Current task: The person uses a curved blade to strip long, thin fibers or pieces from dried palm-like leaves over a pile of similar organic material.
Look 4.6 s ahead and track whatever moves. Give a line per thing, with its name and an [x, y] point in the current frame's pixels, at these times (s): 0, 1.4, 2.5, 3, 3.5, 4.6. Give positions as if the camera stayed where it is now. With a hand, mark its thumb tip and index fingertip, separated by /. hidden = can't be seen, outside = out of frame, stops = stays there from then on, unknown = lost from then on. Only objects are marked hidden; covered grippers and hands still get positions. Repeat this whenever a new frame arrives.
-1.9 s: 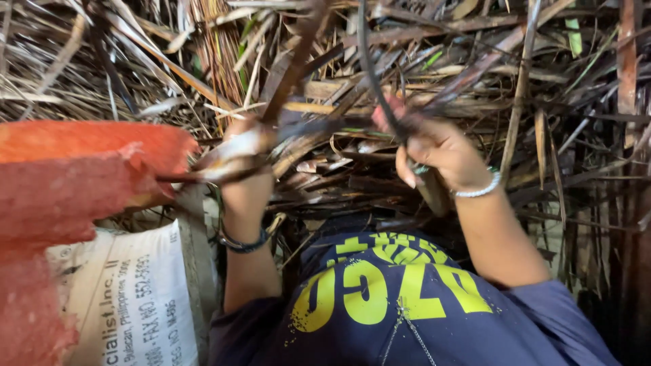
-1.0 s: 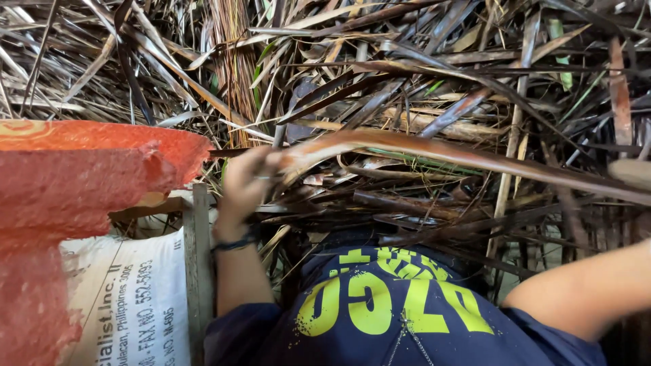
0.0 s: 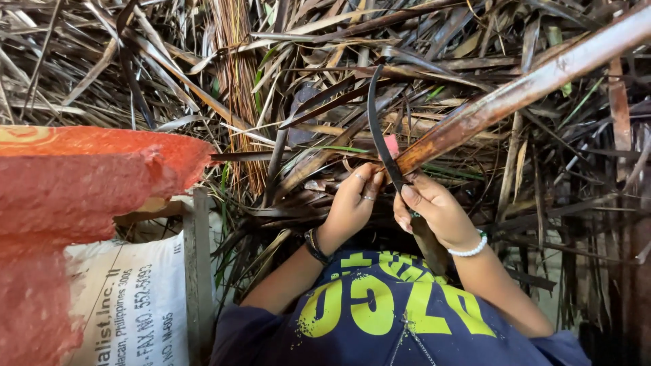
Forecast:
curved sickle with wooden handle: [395, 175] [382, 202] [401, 170] [470, 134] [444, 136] [602, 165]
long brown dried palm leaf: [519, 94] [517, 192] [461, 115] [461, 127] [455, 120] [432, 158]
left hand: [378, 175]/[384, 179] [379, 202]/[384, 216] [353, 215]/[349, 232] [302, 167]/[311, 160] [374, 179]/[384, 169] [262, 218]/[261, 190]
right hand: [404, 186]/[385, 174] [398, 215]/[384, 219] [418, 186]/[410, 193] [470, 142]/[469, 112] [455, 143]/[450, 154] [647, 128]/[627, 100]

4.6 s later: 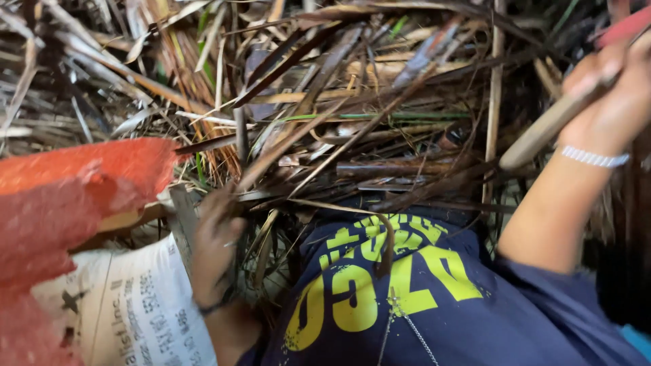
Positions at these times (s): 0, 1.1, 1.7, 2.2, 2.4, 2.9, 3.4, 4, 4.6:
curved sickle with wooden handle: [600, 86] [473, 133] [378, 145] [368, 165] [368, 180] [386, 150] [412, 134] [396, 145] [409, 140]
long brown dried palm leaf: [407, 117] [368, 146] [431, 105] [434, 111] [419, 121] [399, 134] [386, 144] [380, 148] [385, 144]
thin palm leaf midrib: hidden hidden hidden hidden [415, 140] [415, 112] [422, 110] [412, 118] [387, 150]
left hand: [240, 217]/[234, 187] [301, 169]/[308, 162] [367, 179]/[352, 158] [350, 184]/[352, 176] [353, 191]/[360, 196] [356, 197]/[358, 214] [340, 208]/[342, 221] [339, 209]/[346, 226] [340, 204]/[340, 193]
right hand: outside [469, 103]/[457, 106] [387, 156]/[369, 152] [385, 178]/[366, 174] [388, 188]/[370, 185] [402, 163]/[382, 157] [422, 147]/[412, 146] [412, 167]/[396, 142] [415, 160]/[397, 134]

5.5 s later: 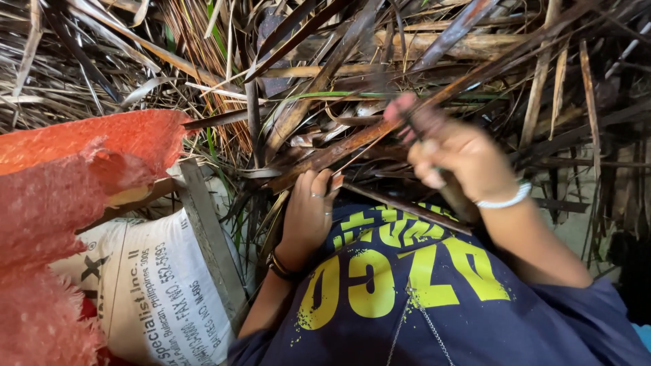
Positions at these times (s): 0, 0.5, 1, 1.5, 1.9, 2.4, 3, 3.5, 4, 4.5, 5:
curved sickle with wooden handle: [409, 122] [413, 119] [631, 85] [492, 131] [378, 168] [391, 141] [456, 106] [417, 127] [444, 117] [495, 99] outside
long brown dried palm leaf: [422, 107] [407, 119] [416, 112] [399, 116] stops
thin palm leaf midrib: [427, 104] [449, 91] [427, 105] [404, 112] [386, 135] [428, 102] [429, 111] [442, 106] [428, 116] [429, 111] [431, 122]
left hand: [334, 191]/[330, 172] [322, 194]/[317, 175] [238, 223]/[249, 207] [218, 231]/[225, 223] [320, 191]/[326, 177] [320, 200]/[331, 191] [286, 211]/[296, 203] [332, 197]/[353, 189] [314, 198]/[324, 200] [280, 204]/[290, 206] [206, 211]/[214, 210]
right hand: [421, 141]/[399, 107] [428, 147]/[403, 129] outside [585, 23]/[584, 18] [403, 178]/[392, 171] [416, 161]/[403, 157] [467, 129]/[447, 84] [436, 157]/[409, 107] [459, 143]/[447, 138] [497, 115]/[481, 66] outside

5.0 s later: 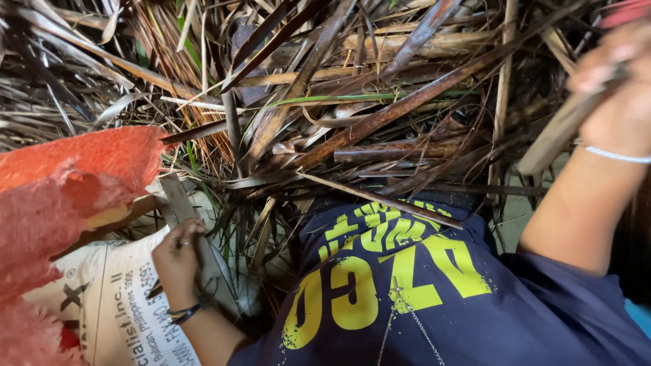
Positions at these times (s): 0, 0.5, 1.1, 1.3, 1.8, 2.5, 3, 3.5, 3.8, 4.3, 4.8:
curved sickle with wooden handle: [608, 81] [415, 154] [449, 99] [434, 112] [384, 152] [468, 100] [411, 105] [488, 55] [362, 153] [444, 80] [427, 72]
thin palm leaf midrib: [407, 122] [141, 164] [379, 139] [391, 146] [407, 136] [370, 139] [378, 148] [363, 150] [377, 136] [306, 114] [205, 86]
left hand: [191, 227]/[200, 225] [281, 123]/[266, 127] [404, 273]/[408, 252] [369, 166]/[365, 138] [375, 168]/[386, 164] [340, 192]/[347, 208] [345, 202]/[340, 207] [334, 196]/[335, 213] [339, 195]/[339, 212] [283, 179]/[294, 181] [17, 245]/[4, 254]
right hand: [629, 40]/[623, 54] [425, 191]/[384, 152] [456, 120]/[449, 83] [447, 140]/[430, 111] [406, 170]/[393, 181] [457, 107]/[455, 107] [416, 127]/[409, 127] [464, 76]/[450, 60] [384, 168]/[362, 154] [445, 91]/[444, 58] [428, 91]/[421, 66]

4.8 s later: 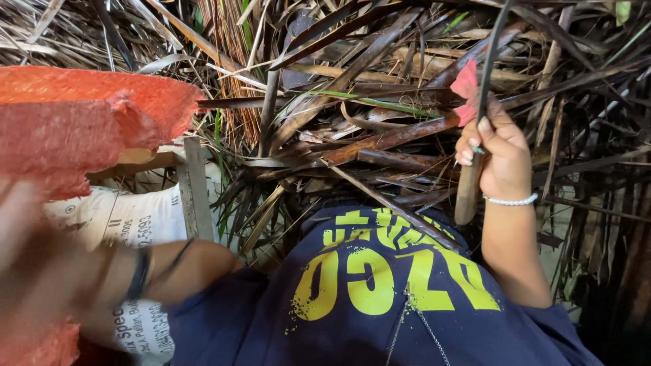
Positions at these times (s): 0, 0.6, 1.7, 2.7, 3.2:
curved sickle with wooden handle: [481, 107] [533, 119] [452, 108] [400, 87] [403, 89]
thin palm leaf midrib: [264, 70] [188, 33] hidden hidden hidden
left hand: [56, 174]/[45, 179] [221, 58]/[223, 50] [446, 176]/[455, 152] [403, 140]/[400, 136] [404, 139]/[402, 136]
right hand: [477, 125]/[477, 100] [522, 150]/[520, 122] [536, 95]/[504, 79] [581, 217]/outside [567, 218]/[625, 211]

